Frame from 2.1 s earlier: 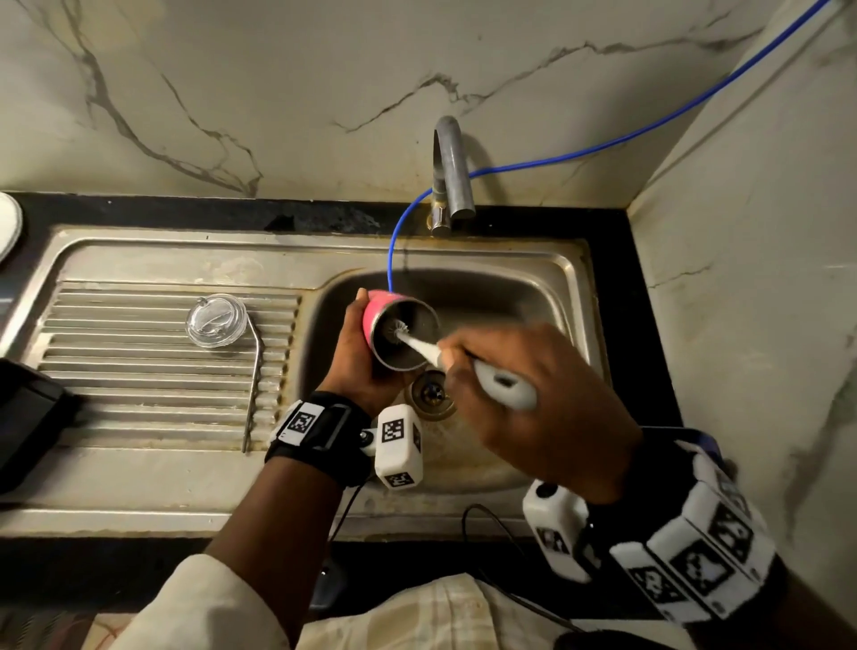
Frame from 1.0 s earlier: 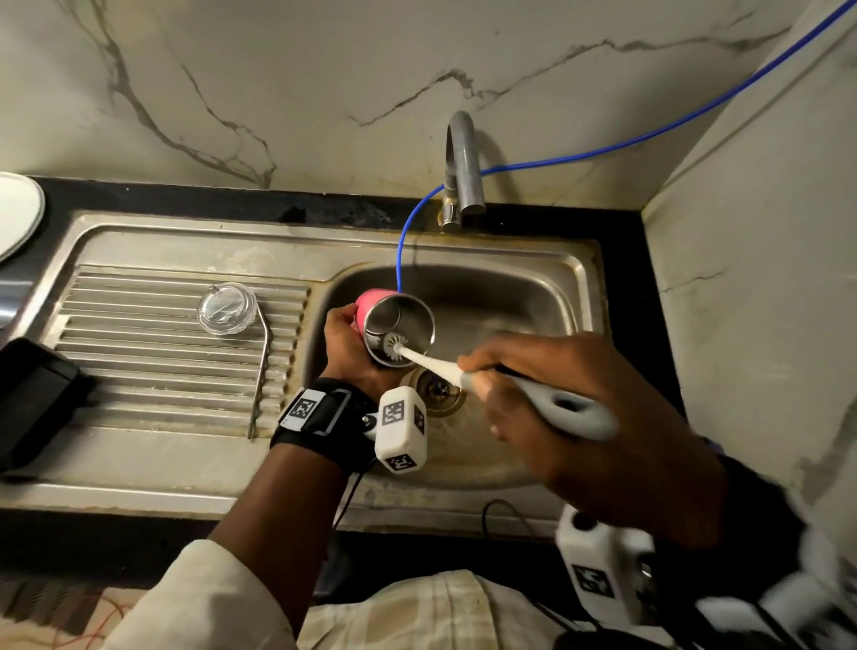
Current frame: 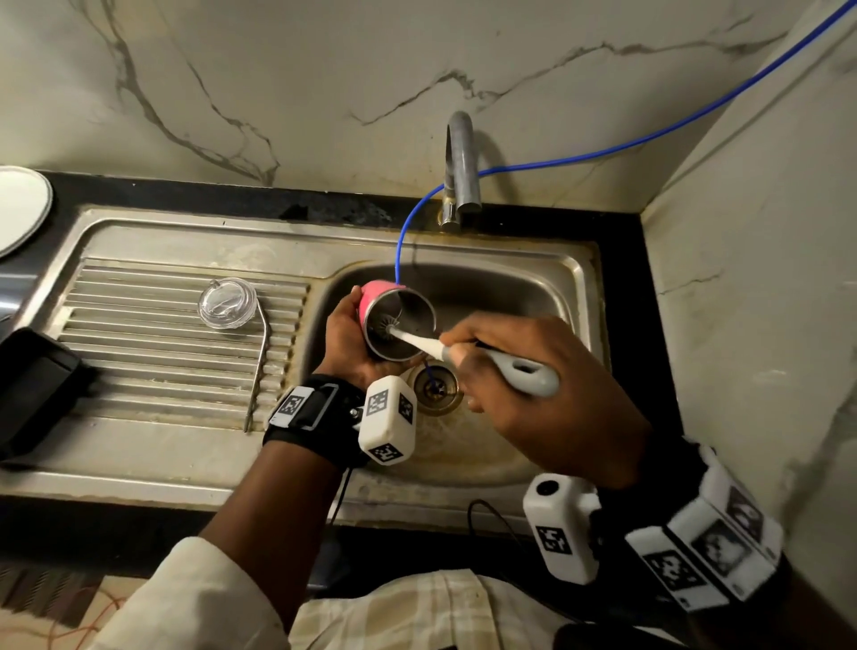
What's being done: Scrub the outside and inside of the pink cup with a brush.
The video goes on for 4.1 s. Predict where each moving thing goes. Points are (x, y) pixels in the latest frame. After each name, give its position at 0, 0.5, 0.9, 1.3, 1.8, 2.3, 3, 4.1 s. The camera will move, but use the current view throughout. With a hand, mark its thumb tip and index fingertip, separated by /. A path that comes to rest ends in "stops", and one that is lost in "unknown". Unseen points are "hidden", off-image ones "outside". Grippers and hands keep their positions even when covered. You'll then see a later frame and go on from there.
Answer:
grey and white bottle brush: (458, 355) (461, 355) (469, 352) (488, 375) (474, 371) (457, 356) (482, 388) (455, 367)
left hand: (365, 287)/(419, 301) (379, 297)/(424, 303) (368, 283)/(421, 300) (356, 288)/(405, 302) (355, 305)/(403, 304) (361, 298)/(409, 306) (351, 291)/(391, 300) (357, 291)/(408, 307)
right hand: (460, 345)/(459, 373) (452, 347)/(451, 370) (468, 340)/(464, 370) (503, 368)/(484, 391) (484, 362)/(473, 393) (459, 342)/(453, 373) (505, 374)/(478, 399) (465, 352)/(457, 383)

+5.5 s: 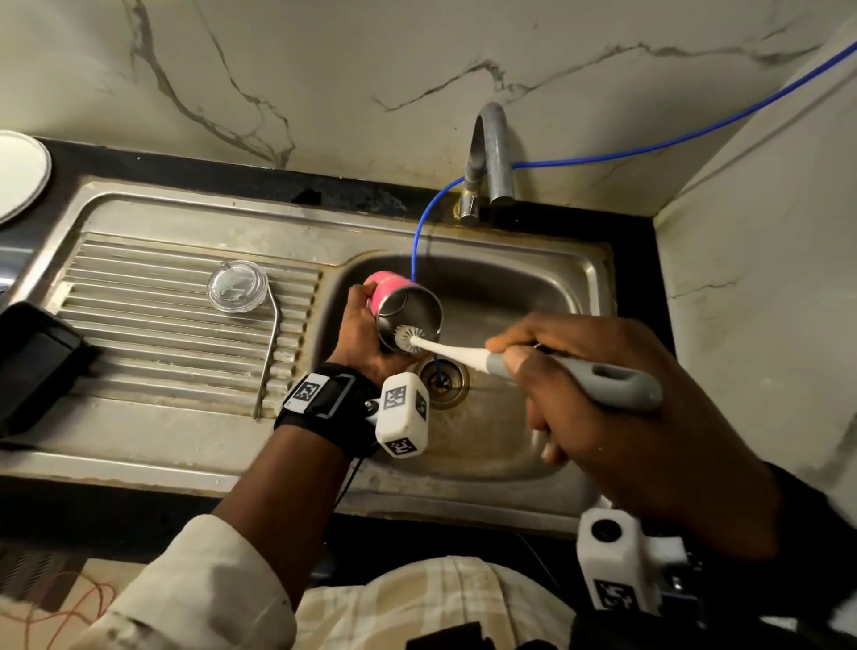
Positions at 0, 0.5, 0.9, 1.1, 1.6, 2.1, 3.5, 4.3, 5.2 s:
pink steel cup: (404, 311) (403, 315) (420, 321) (407, 318) (402, 320) (413, 318) (403, 309) (416, 310) (398, 304)
grey and white bottle brush: (506, 365) (523, 366) (484, 342) (525, 366) (509, 358) (490, 341) (500, 351) (475, 324) (505, 357)
left hand: (374, 282)/(420, 300) (382, 282)/(423, 306) (403, 279)/(444, 306) (391, 280)/(430, 303) (374, 300)/(416, 302) (386, 287)/(427, 303) (370, 280)/(421, 295) (395, 276)/(442, 295) (378, 262)/(417, 281)
right hand: (518, 355)/(509, 387) (537, 350)/(526, 383) (486, 331)/(482, 362) (539, 354)/(530, 389) (519, 341)/(504, 374) (499, 326)/(483, 357) (509, 332)/(494, 361) (477, 309)/(467, 340) (515, 340)/(501, 366)

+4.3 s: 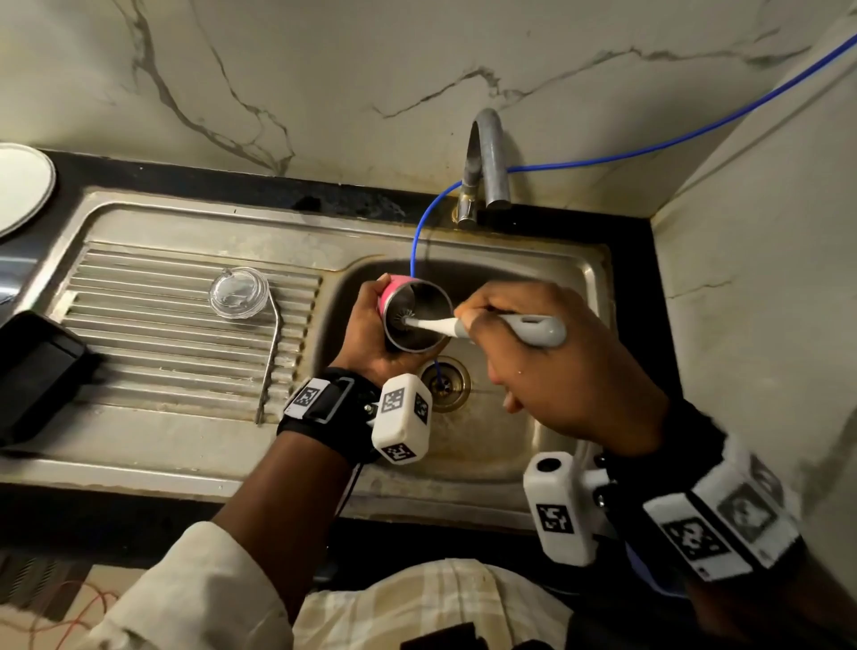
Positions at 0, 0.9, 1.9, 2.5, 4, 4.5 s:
pink steel cup: (415, 314) (397, 308) (403, 309) (408, 309) (411, 321) (417, 324)
grey and white bottle brush: (471, 327) (500, 359) (517, 355) (544, 354) (478, 352) (472, 338)
left hand: (393, 281)/(440, 299) (377, 267)/(415, 285) (374, 276)/(423, 293) (384, 271)/(430, 291) (392, 281)/(439, 303) (392, 283)/(439, 309)
right hand: (473, 312)/(464, 342) (510, 341)/(496, 367) (526, 341)/(508, 365) (565, 336)/(531, 357) (478, 343)/(475, 370) (473, 330)/(464, 354)

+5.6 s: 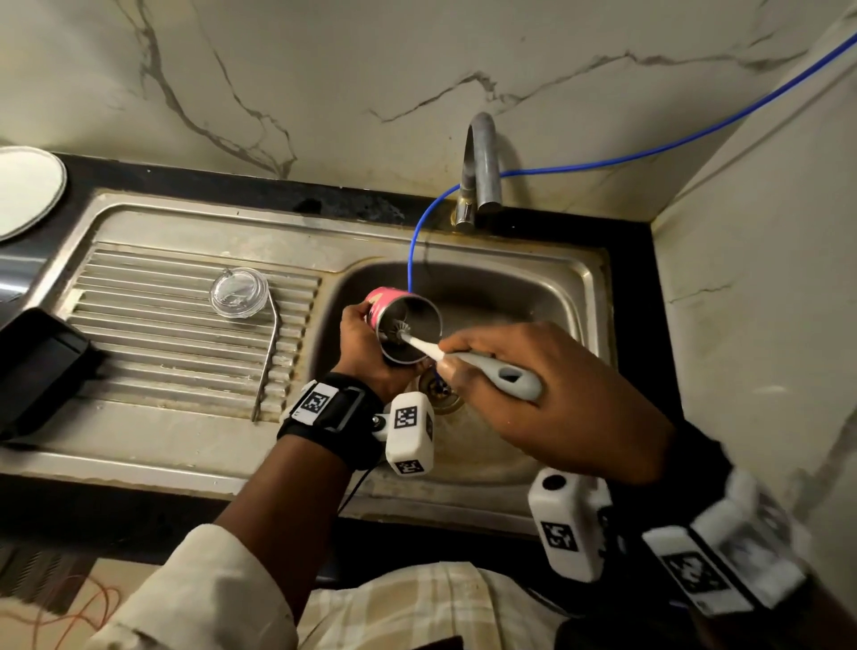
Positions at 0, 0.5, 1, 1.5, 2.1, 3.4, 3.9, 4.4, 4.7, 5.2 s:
pink steel cup: (404, 324) (418, 316) (421, 329) (414, 326) (412, 323) (396, 337) (398, 335) (399, 335) (384, 331) (374, 329)
grey and white bottle brush: (458, 360) (468, 358) (469, 347) (466, 346) (459, 336) (471, 359) (455, 344) (439, 346) (452, 370) (462, 368)
left hand: (376, 300)/(424, 314) (386, 285)/(438, 306) (397, 286)/(442, 309) (386, 287)/(434, 311) (383, 284)/(430, 307) (373, 299)/(411, 313) (375, 298)/(419, 316) (375, 299)/(422, 317) (359, 297)/(397, 311) (349, 294)/(385, 309)
right hand: (450, 361)/(456, 381) (459, 348)/(464, 376) (469, 326)/(467, 355) (465, 325)/(463, 357) (457, 316)/(452, 347) (476, 345)/(474, 382) (456, 329)/(454, 360) (432, 331)/(442, 358) (445, 358)/(459, 387) (466, 357)/(470, 388)

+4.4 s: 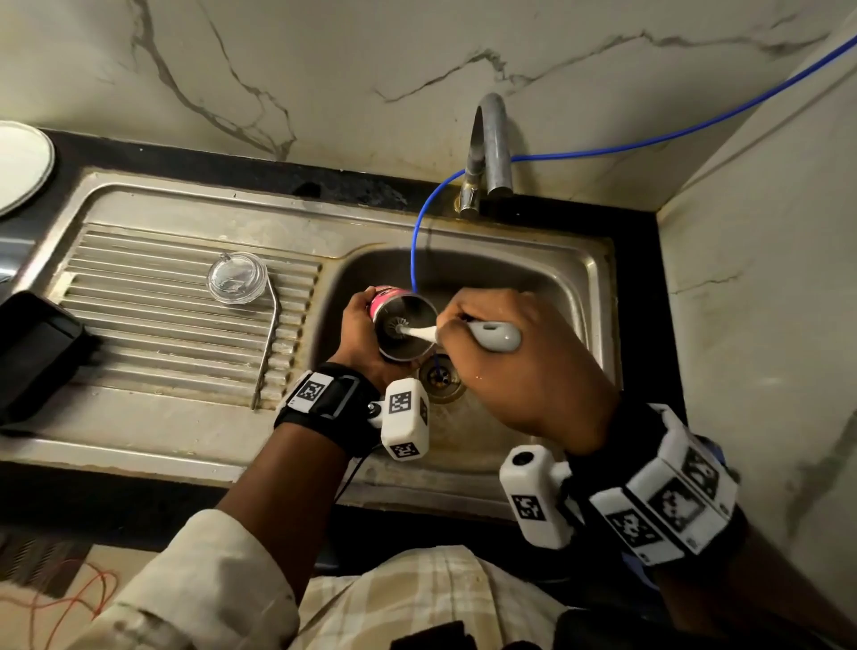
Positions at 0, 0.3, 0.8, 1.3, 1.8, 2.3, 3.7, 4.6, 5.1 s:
pink steel cup: (403, 323) (388, 318) (378, 316) (385, 314) (396, 314) (396, 316) (393, 309) (382, 309) (383, 312)
grey and white bottle brush: (450, 334) (467, 359) (479, 357) (476, 346) (470, 337) (458, 339) (462, 342) (474, 343) (475, 344)
left hand: (379, 286)/(426, 305) (362, 284)/(401, 298) (352, 280)/(388, 296) (357, 285)/(402, 302) (371, 278)/(403, 288) (373, 278)/(404, 291) (368, 271)/(412, 288) (354, 276)/(405, 293) (355, 277)/(402, 293)
right hand: (443, 319)/(452, 347) (461, 347)/(473, 376) (484, 345)/(486, 377) (484, 336)/(474, 363) (472, 327)/(473, 359) (459, 330)/(461, 360) (456, 334)/(461, 355) (474, 337)/(470, 365) (471, 338)/(469, 362)

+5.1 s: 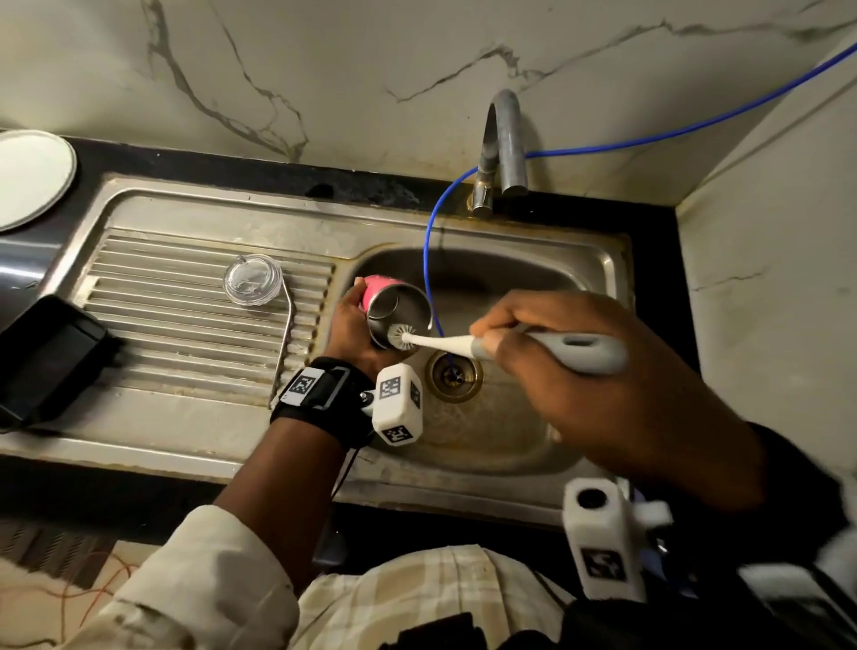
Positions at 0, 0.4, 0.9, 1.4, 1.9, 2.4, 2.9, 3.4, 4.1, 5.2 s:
pink steel cup: (396, 312) (412, 311) (418, 307) (409, 306) (407, 310) stops
grey and white bottle brush: (491, 347) (467, 323) (479, 315) (482, 327) (496, 337) (511, 349) (516, 347) (518, 343) (514, 344) (503, 354)
left hand: (368, 278)/(416, 293) (379, 285)/(425, 304) (397, 270)/(442, 301) (384, 268)/(433, 290) (378, 281)/(427, 301) (370, 274)/(418, 296) (370, 289)/(414, 295) (376, 284)/(417, 297) (372, 281)/(421, 300) (375, 274)/(418, 296)
right hand: (487, 341)/(485, 365) (462, 311)/(463, 331) (479, 298)/(472, 324) (478, 312)/(475, 339) (500, 317)/(491, 349) (520, 335)/(513, 366) (527, 334)/(516, 367) (528, 327)/(510, 351) (523, 324)/(508, 351) (506, 345)/(499, 369)

